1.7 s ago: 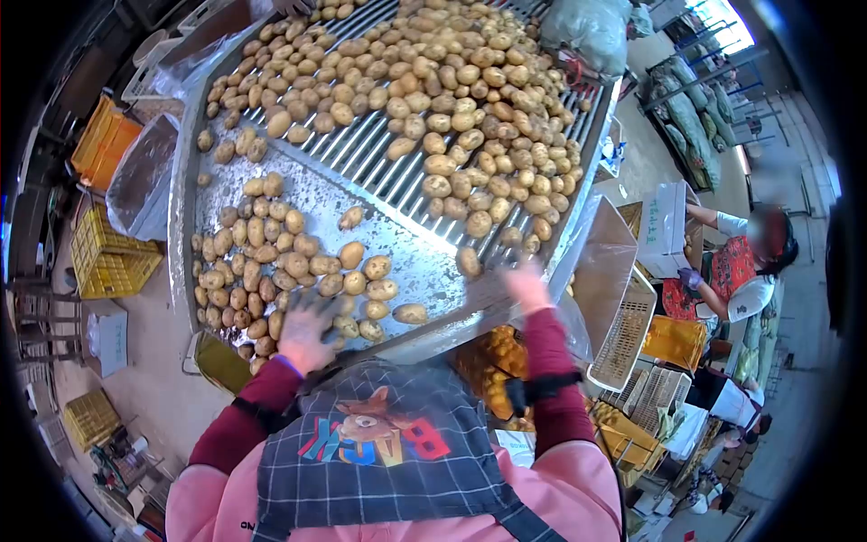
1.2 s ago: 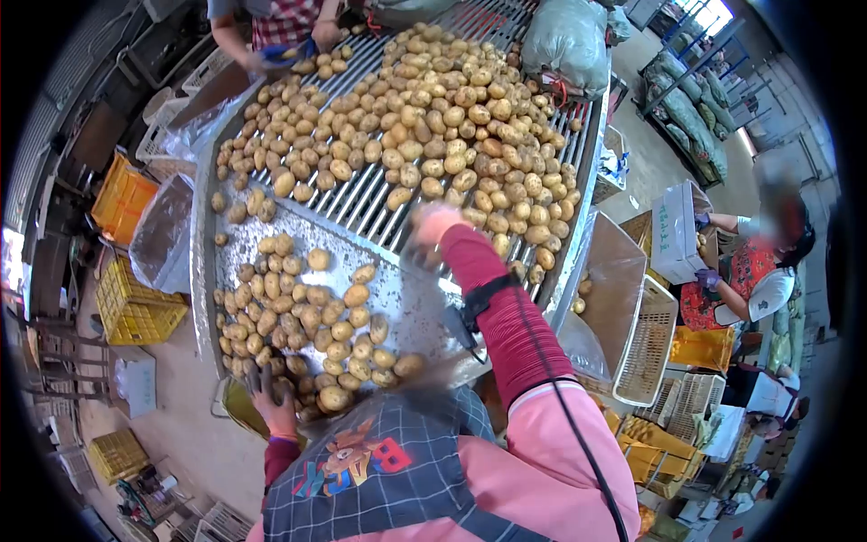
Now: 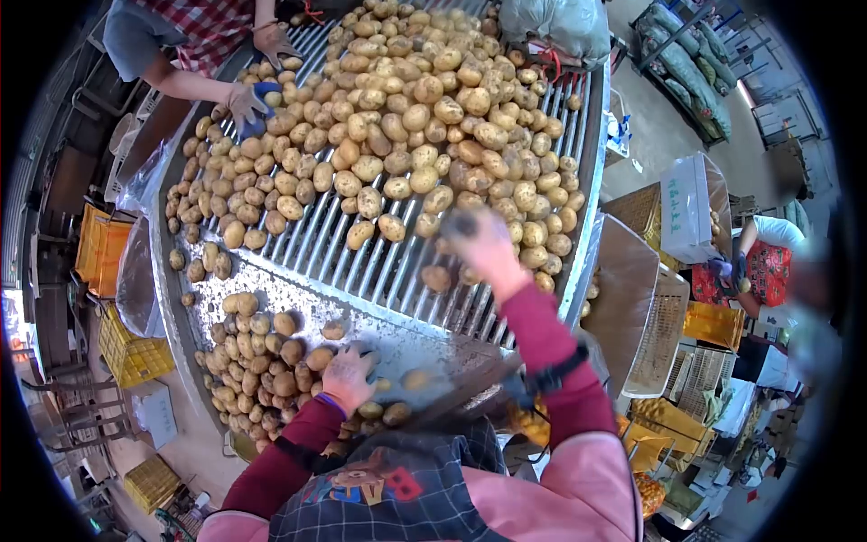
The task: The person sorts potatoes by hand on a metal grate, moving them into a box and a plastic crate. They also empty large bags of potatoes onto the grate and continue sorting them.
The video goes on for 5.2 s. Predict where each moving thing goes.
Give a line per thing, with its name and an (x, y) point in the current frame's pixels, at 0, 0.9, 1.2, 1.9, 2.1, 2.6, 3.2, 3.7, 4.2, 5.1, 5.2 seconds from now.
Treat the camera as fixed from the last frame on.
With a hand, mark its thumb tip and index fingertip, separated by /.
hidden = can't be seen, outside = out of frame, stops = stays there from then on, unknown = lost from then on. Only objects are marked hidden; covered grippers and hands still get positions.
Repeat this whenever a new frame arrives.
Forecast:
pile of potatoes: (271, 373) (277, 378) (277, 378) (254, 354) (251, 354) (260, 347) (261, 347) (282, 401) (262, 387) (259, 381) (259, 381)
left hand: (377, 383)/(375, 358) (600, 391)/(589, 352) (396, 433)/(395, 416) (218, 342)/(203, 317) (242, 380)/(231, 362) (226, 399)/(217, 379) (259, 355)/(250, 326) (271, 468)/(259, 448) (213, 308)/(194, 291) (197, 191)/(187, 180) (210, 195)/(202, 186)
right hand: (450, 238)/(448, 222) (569, 364)/(561, 342) (536, 368)/(557, 335) (285, 451)/(257, 430) (281, 445)/(252, 436) (289, 376)/(284, 348) (247, 257)/(257, 223) (385, 442)/(341, 403) (311, 459)/(274, 450) (246, 152)/(254, 135) (246, 168)/(259, 147)

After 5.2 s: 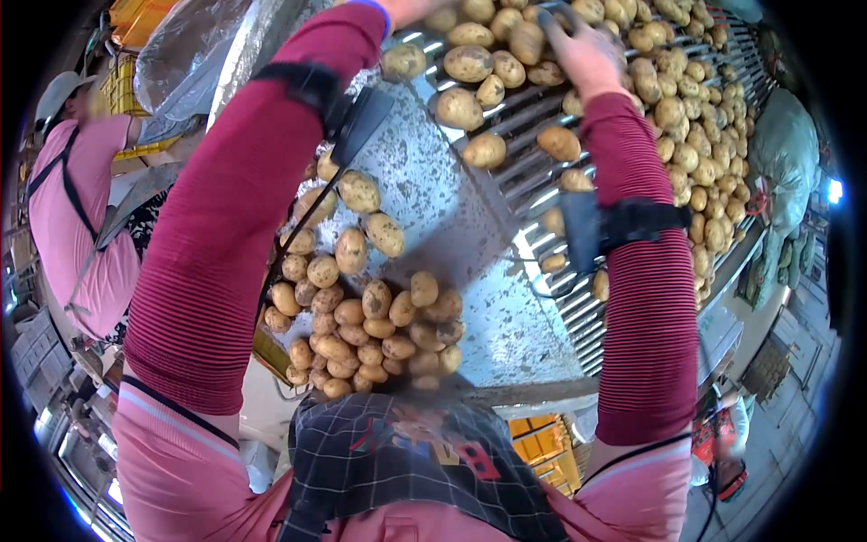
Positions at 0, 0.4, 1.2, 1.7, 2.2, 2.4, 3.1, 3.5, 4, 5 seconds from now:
pile of potatoes: (359, 298) (377, 334) (303, 315) (333, 326) (335, 379) (332, 375) (307, 318) (363, 292) (363, 292) (324, 361)
left hand: outside (344, 285)/(345, 244) (274, 175)/(266, 126) (339, 370)/(344, 339) (332, 408)/(325, 389) (303, 396)/(292, 381) (361, 387)/(363, 360) (356, 381)/(361, 349) (354, 382)/(360, 355) (258, 362)/(232, 346)
right hand: (541, 16)/(560, 9) (456, 294)/(434, 261) (343, 379)/(305, 356) (468, 314)/(495, 278) (383, 364)/(369, 318) (483, 376)/(490, 333) (743, 253)/(750, 239) (750, 196)/(742, 187) (629, 202)/(630, 172) (404, 395)/(396, 352)

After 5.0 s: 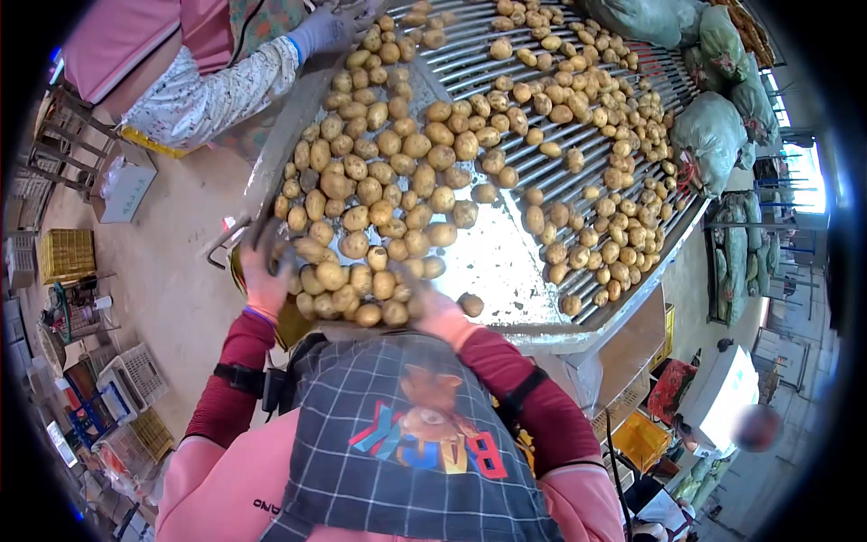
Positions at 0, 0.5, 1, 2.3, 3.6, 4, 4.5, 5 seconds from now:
pile of potatoes: (363, 224) (372, 170) (377, 192) (365, 184) (458, 197) (417, 215) stops
left hand: (288, 250)/(274, 221) (384, 269)/(382, 240) (366, 271)/(373, 256) (365, 255)/(365, 228) (526, 205)/(527, 188) (392, 229)/(376, 198) (417, 234)/(414, 213) (516, 226)/(513, 210)
right hand: (413, 320)/(408, 268) (426, 160)/(438, 139) (417, 233)/(432, 204) (563, 226)/(568, 202) (613, 233)/(614, 230) (628, 165)/(634, 162) (670, 211)/(672, 207) (547, 271)/(562, 230)

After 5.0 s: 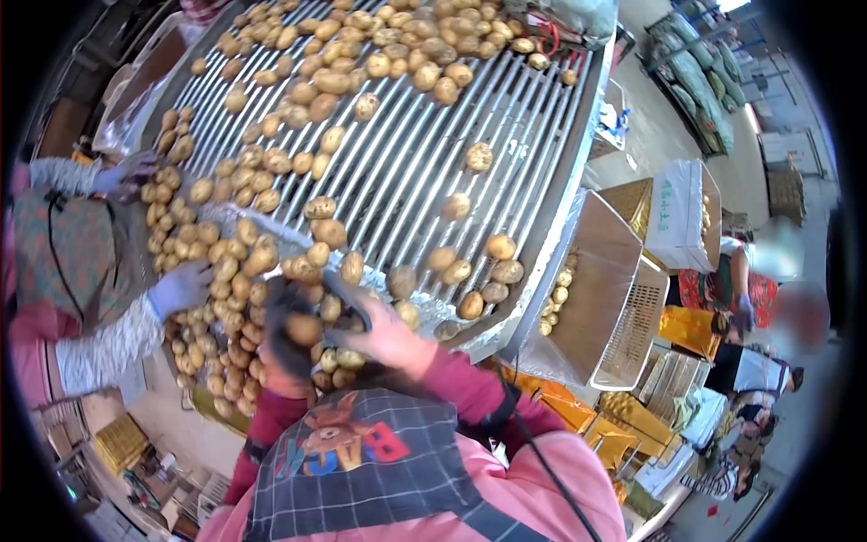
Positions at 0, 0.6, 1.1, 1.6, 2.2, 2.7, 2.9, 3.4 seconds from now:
pile of potatoes: (251, 298) (251, 298) (251, 298) (249, 316) (244, 330) (228, 317) (252, 304) (252, 304)
large blemished potato: hidden hidden hidden hidden hidden (311, 341) (318, 409) (389, 413)
left hand: (281, 307)/(286, 282) (276, 437)/(276, 417) (235, 422)/(218, 406) (248, 391)/(237, 372) (242, 393)/(229, 374) (277, 388)/(271, 365) (243, 397)/(237, 381) (253, 400)/(238, 379)
right hand: (337, 332)/(330, 275) (439, 333)/(446, 298) (488, 301)/(514, 271) (307, 230)/(306, 202) (494, 265)/(513, 233) (310, 359)/(313, 327) (330, 431)/(302, 387) (386, 426)/(379, 394)

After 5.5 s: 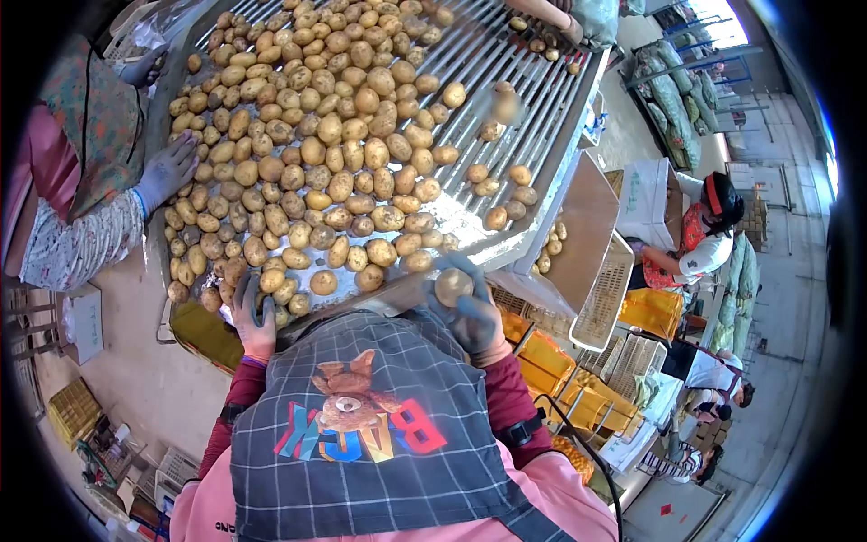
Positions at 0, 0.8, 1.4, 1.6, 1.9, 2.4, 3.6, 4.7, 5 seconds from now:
pile of potatoes: (298, 183) (298, 183) (298, 183) (298, 183) (298, 183) (298, 183) (285, 193) (290, 175) (286, 200)
large blemished potato: (452, 286) (478, 286) (482, 319) (485, 316) (464, 321) (311, 308) hidden hidden hidden
left hand: (266, 303)/(254, 278) (266, 301)/(254, 277) (266, 303)/(254, 280) (266, 302)/(254, 279) (266, 304)/(254, 280) (283, 302)/(276, 263) (208, 331)/(194, 319) (273, 290)/(268, 265) (246, 330)/(233, 306)
right hand: (445, 302)/(449, 263) (462, 286)/(483, 277) (463, 330)/(480, 304) (459, 329)/(481, 292) (439, 340)/(443, 303) (306, 309)/(294, 287) (366, 258)/(362, 205) (340, 146)/(339, 112) (413, 212)/(403, 179)

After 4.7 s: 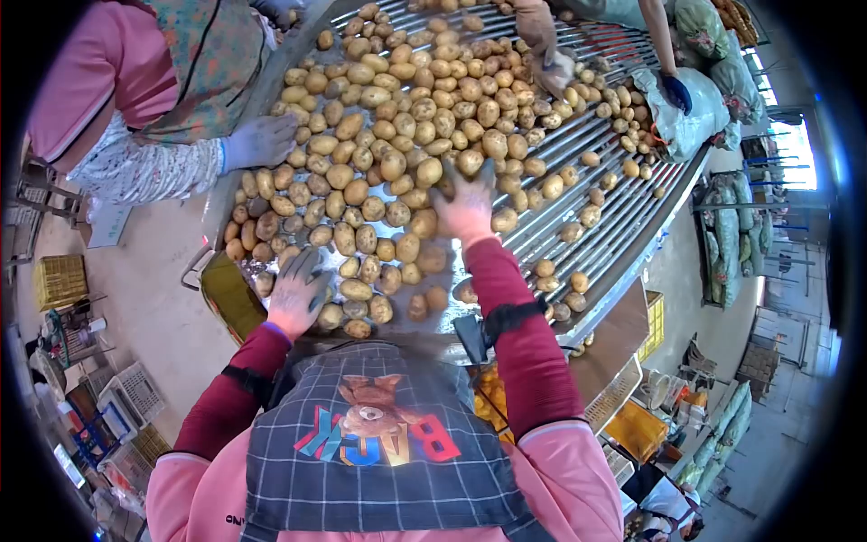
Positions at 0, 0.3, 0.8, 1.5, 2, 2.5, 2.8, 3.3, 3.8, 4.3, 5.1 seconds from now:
pile of potatoes: (373, 190) (361, 211) (351, 193) (355, 170) (343, 220) (355, 208) (339, 224) (362, 204) (355, 231) (363, 239) (364, 255)
left hand: (324, 299)/(329, 275) (281, 321)/(279, 295) (272, 311)/(273, 280) (383, 281)/(385, 250) (298, 320)/(298, 302) (336, 328)/(346, 300) (251, 300)/(250, 277) (309, 332)/(314, 308) (327, 230)/(319, 194) (328, 314)/(324, 278) (313, 307)/(317, 276)
right hand: (442, 197)/(452, 165) (482, 286)/(485, 252) (414, 283)/(412, 253) (553, 250)/(548, 239) (423, 253)/(426, 230) (484, 319)/(494, 282) (359, 315)/(351, 278) (442, 258)/(434, 199) (318, 337)/(292, 311) (388, 339)/(387, 300) (418, 310)/(423, 280)

